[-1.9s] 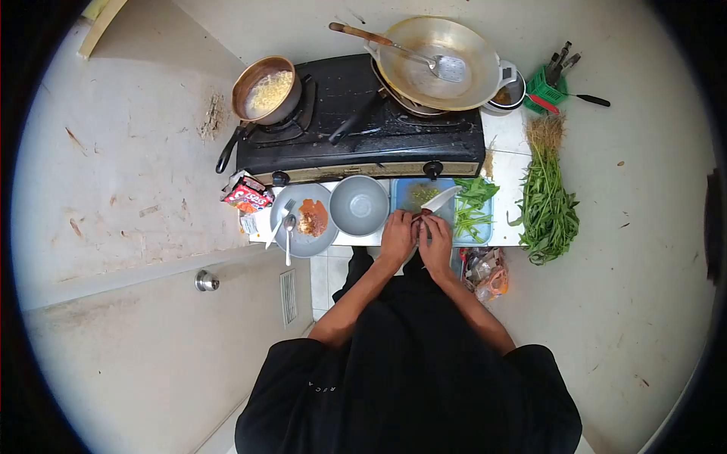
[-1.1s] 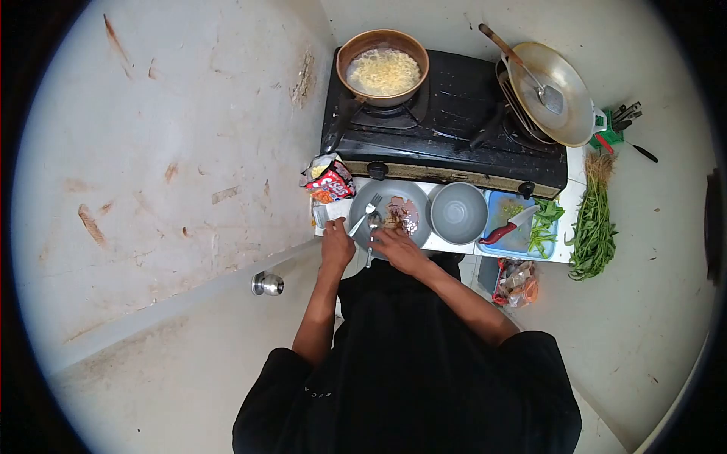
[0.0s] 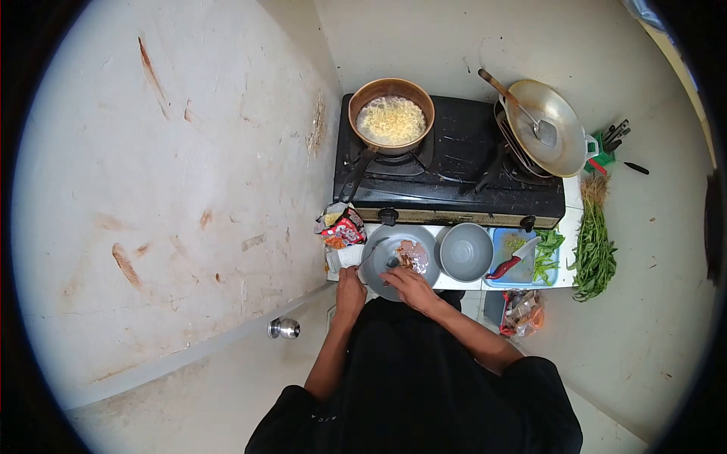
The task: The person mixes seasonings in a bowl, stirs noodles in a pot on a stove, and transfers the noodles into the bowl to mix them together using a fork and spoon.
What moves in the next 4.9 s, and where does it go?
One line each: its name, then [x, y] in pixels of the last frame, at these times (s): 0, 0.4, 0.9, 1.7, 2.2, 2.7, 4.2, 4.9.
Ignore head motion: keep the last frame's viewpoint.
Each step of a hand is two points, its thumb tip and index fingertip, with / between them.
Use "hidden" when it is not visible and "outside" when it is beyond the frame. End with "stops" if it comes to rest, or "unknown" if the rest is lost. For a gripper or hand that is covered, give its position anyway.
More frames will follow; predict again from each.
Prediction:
metal fork: [370, 255] [376, 258] [378, 244] [358, 102] [369, 108] [379, 105] [377, 109] [377, 114]
metal spoon: [392, 267] [417, 246] [439, 217] [424, 105] [410, 104] [422, 99] [417, 109] [416, 119]
left hand: [356, 276]/[355, 264] [360, 268]/[359, 267] [360, 245]/[362, 241] [350, 84]/[346, 88] [359, 96]/[358, 100] [370, 91]/[368, 97] [366, 94]/[364, 101] [368, 101]/[365, 109]
right hand: [396, 284]/[383, 275] [426, 240]/[420, 238] [468, 207]/[452, 216] [427, 89]/[428, 87] [413, 96]/[415, 96] [428, 85]/[429, 84] [416, 98]/[419, 97] [419, 106]/[419, 104]

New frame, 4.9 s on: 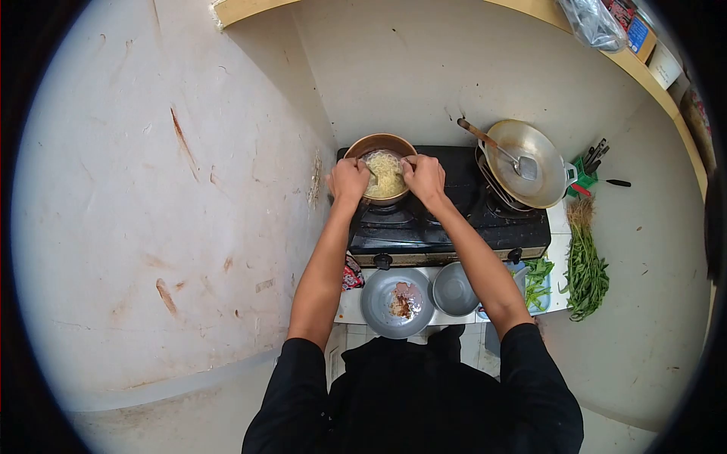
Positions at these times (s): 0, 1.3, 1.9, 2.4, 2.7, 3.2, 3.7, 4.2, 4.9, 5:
metal fork: [368, 169] [365, 153] [353, 170] [366, 175] [363, 162] [367, 174] [357, 164] [359, 171] [360, 179] [361, 180]
metal spoon: [403, 171] [406, 153] [411, 157] [402, 176] [409, 157] [407, 173] [418, 165] [415, 174] [409, 182] [410, 182]
left hand: [359, 158]/[357, 165] [357, 142]/[356, 149] [350, 170]/[348, 168] [362, 168]/[359, 167] [356, 157]/[351, 154] [361, 168]/[357, 168] [350, 157]/[345, 157] [352, 168]/[349, 165] [352, 172]/[347, 173] [353, 173]/[351, 174]
right hand: [405, 161]/[404, 158] [410, 139]/[411, 138] [412, 154]/[410, 150] [403, 162]/[406, 160] [414, 145]/[414, 143] [409, 164]/[409, 162] [425, 157]/[427, 153] [421, 168]/[420, 164] [414, 169]/[418, 173] [415, 173]/[419, 177]

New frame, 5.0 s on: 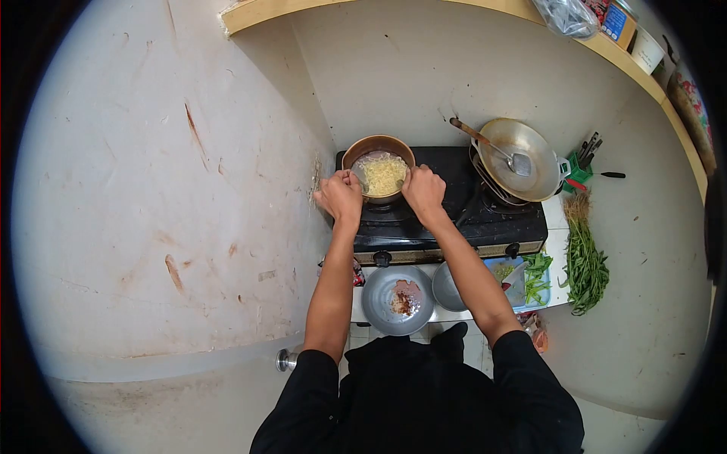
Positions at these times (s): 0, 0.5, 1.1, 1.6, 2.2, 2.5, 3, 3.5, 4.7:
metal fork: [359, 178] [360, 166] [360, 167] [357, 166] [353, 170] [361, 182] [357, 163] [364, 172] [359, 164]
metal spoon: [406, 179] [408, 172] [403, 171] [404, 165] [404, 167] [394, 179] [401, 157] [403, 171] [407, 163]
left hand: [351, 172]/[349, 173] [351, 159]/[348, 161] [358, 166]/[355, 165] [348, 162]/[344, 164] [351, 168]/[347, 166] [355, 175]/[353, 174] [351, 157]/[346, 158] [359, 166]/[356, 165] [351, 156]/[345, 155]
right hand: [410, 170]/[414, 174] [418, 158]/[419, 168] [406, 158]/[411, 166] [411, 153]/[414, 162] [404, 158]/[409, 163] [397, 164]/[403, 170] [409, 144]/[412, 151] [404, 159]/[409, 164] [414, 148]/[419, 157]

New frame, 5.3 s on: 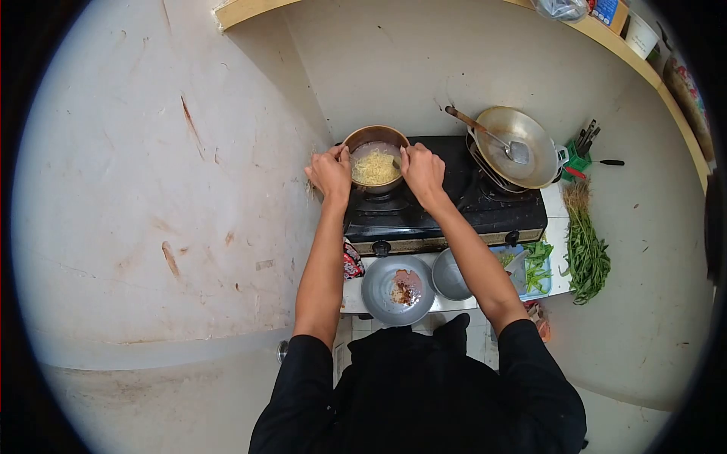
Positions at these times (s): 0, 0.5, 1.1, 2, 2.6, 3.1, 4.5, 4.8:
metal fork: [348, 153] [362, 164] [349, 148] [354, 182] [369, 284] [373, 294] stops
metal spoon: [399, 160] [396, 168] [401, 153] [413, 187] [420, 280] [411, 302] [381, 299] [380, 297]
left hand: [345, 146]/[340, 144] [356, 156]/[352, 157] [349, 146]/[345, 142] [333, 194]/[332, 190] [355, 292]/[355, 289] [358, 306]/[360, 305] [381, 306]/[385, 307] [379, 305]/[383, 308]
right hand: [403, 146]/[409, 153] [399, 152]/[404, 158] [406, 143]/[412, 153] [438, 198]/[426, 204] [431, 287]/[429, 276] [419, 314]/[415, 301] [392, 320]/[383, 306] [388, 322]/[382, 306]

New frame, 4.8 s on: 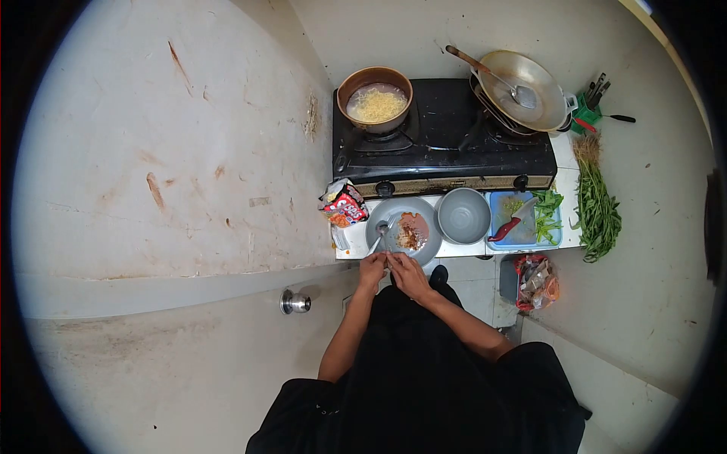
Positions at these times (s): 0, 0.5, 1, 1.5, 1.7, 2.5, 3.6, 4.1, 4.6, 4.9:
metal fork: [382, 235] [382, 235] [382, 235] [394, 218] [396, 215] hidden [375, 239] stops
metal spoon: [385, 242] [384, 244] [382, 244] [413, 239] [420, 235] hidden [382, 246] stops
copper-colored saucepan with black handle: [375, 99] [375, 99] [375, 99] [375, 99] [375, 99] [375, 99] [382, 100] [399, 123] [408, 154] [410, 169]
yellow noodles: [377, 106] [377, 106] [377, 106] [377, 106] [377, 106] [377, 106] [381, 106] [399, 130] [407, 161] [408, 178]
left hand: [384, 249]/[389, 252] [386, 264]/[383, 261] [383, 261]/[377, 263] [386, 196]/[381, 198] [387, 189]/[380, 193] [387, 200]/[377, 190] [356, 250]/[352, 243] [361, 259]/[353, 250] [366, 253]/[364, 254] [363, 248]/[364, 251]
right hand: [393, 267]/[386, 249] [393, 272]/[385, 255] [399, 271]/[392, 256] [421, 252]/[414, 237] [426, 241]/[421, 227] [413, 202]/[410, 193] [362, 139]/[364, 149] [401, 174]/[405, 186] [420, 216]/[429, 231] [427, 232]/[437, 247]

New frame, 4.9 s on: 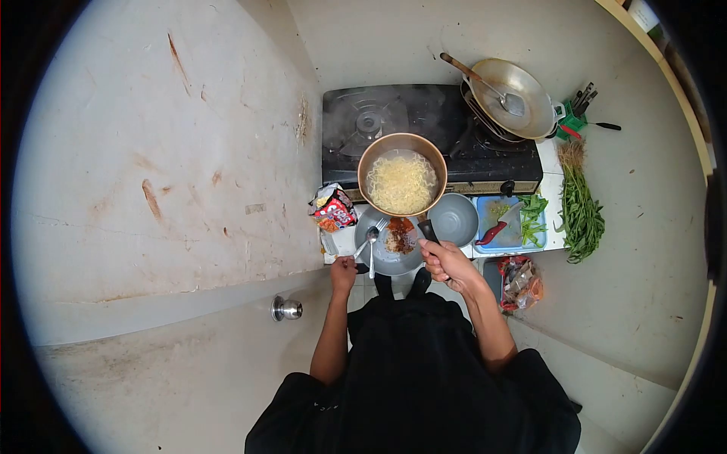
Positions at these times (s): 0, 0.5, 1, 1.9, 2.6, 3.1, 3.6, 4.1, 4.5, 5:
metal fork: [368, 241] [360, 249] [359, 249] [345, 252] [399, 216] [414, 219] [417, 242] [426, 243] [420, 237] [419, 226]
copper-colored saucepan with black handle: [402, 175] [407, 192] [407, 199] [410, 212] [428, 220] [434, 223] [438, 220] [440, 219] stops
yellow noodles: [401, 184] [405, 200] [406, 206] [408, 217] [424, 223] [429, 227] [434, 228] [441, 230] [441, 226] [439, 222]
left hand: [352, 253]/[352, 256] [354, 256]/[350, 254] [349, 253]/[351, 254] [329, 265]/[331, 267] [373, 225]/[372, 220] [399, 218]/[398, 214] [398, 233]/[396, 234] [403, 236]/[404, 239] [393, 231]/[395, 235] [387, 222]/[389, 226]
right hand: [421, 238]/[431, 252] [428, 257]/[439, 271] [431, 263]/[442, 276] [434, 275]/[443, 287] [446, 284]/[453, 297] [449, 287]/[455, 301] [452, 285]/[456, 299] stops

